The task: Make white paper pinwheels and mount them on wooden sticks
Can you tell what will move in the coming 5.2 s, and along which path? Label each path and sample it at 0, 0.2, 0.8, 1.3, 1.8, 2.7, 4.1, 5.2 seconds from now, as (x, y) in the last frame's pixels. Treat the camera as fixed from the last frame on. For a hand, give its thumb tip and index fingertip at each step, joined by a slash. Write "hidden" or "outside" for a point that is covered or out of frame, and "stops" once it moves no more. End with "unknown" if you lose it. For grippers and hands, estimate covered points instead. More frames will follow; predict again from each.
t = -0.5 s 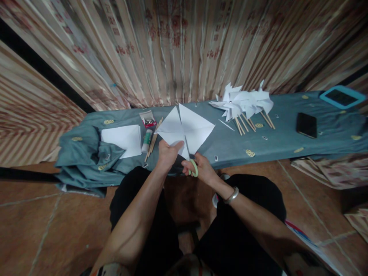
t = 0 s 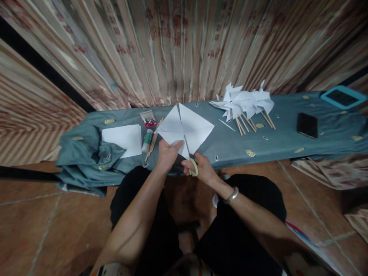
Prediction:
white paper square with diagonal cuts: (183, 131) (183, 131) (173, 129) (183, 141) (198, 148) (167, 125) (171, 123) (173, 126)
scissors with light green handles: (190, 160) (190, 160) (190, 165) (234, 143) (226, 141) (197, 153) (192, 158) (192, 156)
left hand: (184, 141)/(180, 139) (184, 141)/(181, 138) (176, 138)/(170, 131) (181, 150)/(176, 142) (190, 150)/(190, 147) (156, 127)/(160, 120) (159, 126)/(163, 120) (161, 128)/(163, 122)
right hand: (180, 163)/(186, 160) (180, 163)/(187, 160) (184, 176)/(183, 166) (223, 144)/(221, 142) (214, 147)/(214, 143) (191, 157)/(188, 159) (188, 165)/(186, 168) (186, 167)/(186, 166)

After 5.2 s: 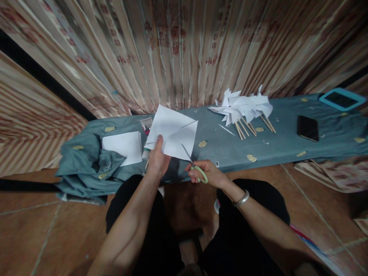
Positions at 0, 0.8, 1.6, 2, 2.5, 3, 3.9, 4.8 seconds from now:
white paper square with diagonal cuts: (173, 133) (175, 134) (177, 137) (177, 137) (177, 137) (167, 139) (178, 155) (183, 139)
scissors with light green handles: (192, 163) (192, 162) (193, 163) (193, 162) (194, 162) (200, 169) (216, 138) (208, 138)
left hand: (161, 135)/(163, 129) (165, 136)/(166, 130) (167, 138)/(169, 132) (167, 138)/(170, 133) (167, 139)/(168, 133) (158, 142)/(158, 135) (179, 157)/(178, 154) (152, 147)/(156, 144)
right hand: (187, 175)/(187, 174) (186, 173)/(186, 172) (185, 172)/(186, 166) (185, 172)/(186, 166) (185, 171)/(189, 168) (196, 179)/(199, 171) (218, 143)/(221, 140) (213, 142)/(215, 143)

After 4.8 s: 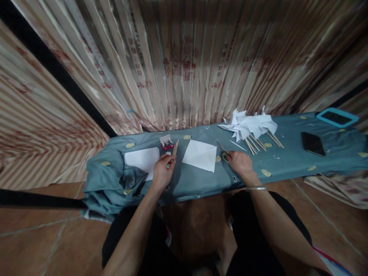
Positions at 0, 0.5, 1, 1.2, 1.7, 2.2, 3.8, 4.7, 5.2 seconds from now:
green and white glue stick: (167, 161) (167, 161) (167, 161) (167, 161) (170, 157) (198, 154) (210, 144) (205, 146) (204, 148)
left hand: (175, 161)/(178, 159) (188, 168)/(193, 163) (198, 173)/(201, 167) (185, 161)/(185, 155) (171, 160)/(168, 154) (197, 153)/(197, 155) (209, 170)/(209, 167) stops
right hand: (228, 156)/(229, 157) (211, 163)/(208, 157) (205, 168)/(204, 161) (204, 164)/(202, 158) (194, 157)/(192, 153) (201, 150)/(199, 149) (204, 147)/(207, 149) (201, 150)/(203, 150) (201, 151)/(203, 151)

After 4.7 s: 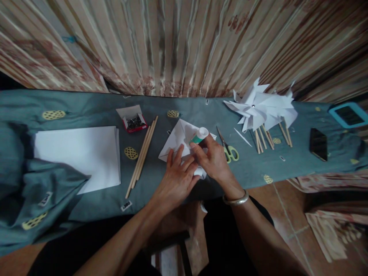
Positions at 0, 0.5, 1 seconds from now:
green and white glue stick: (198, 138) (197, 142) (206, 138)

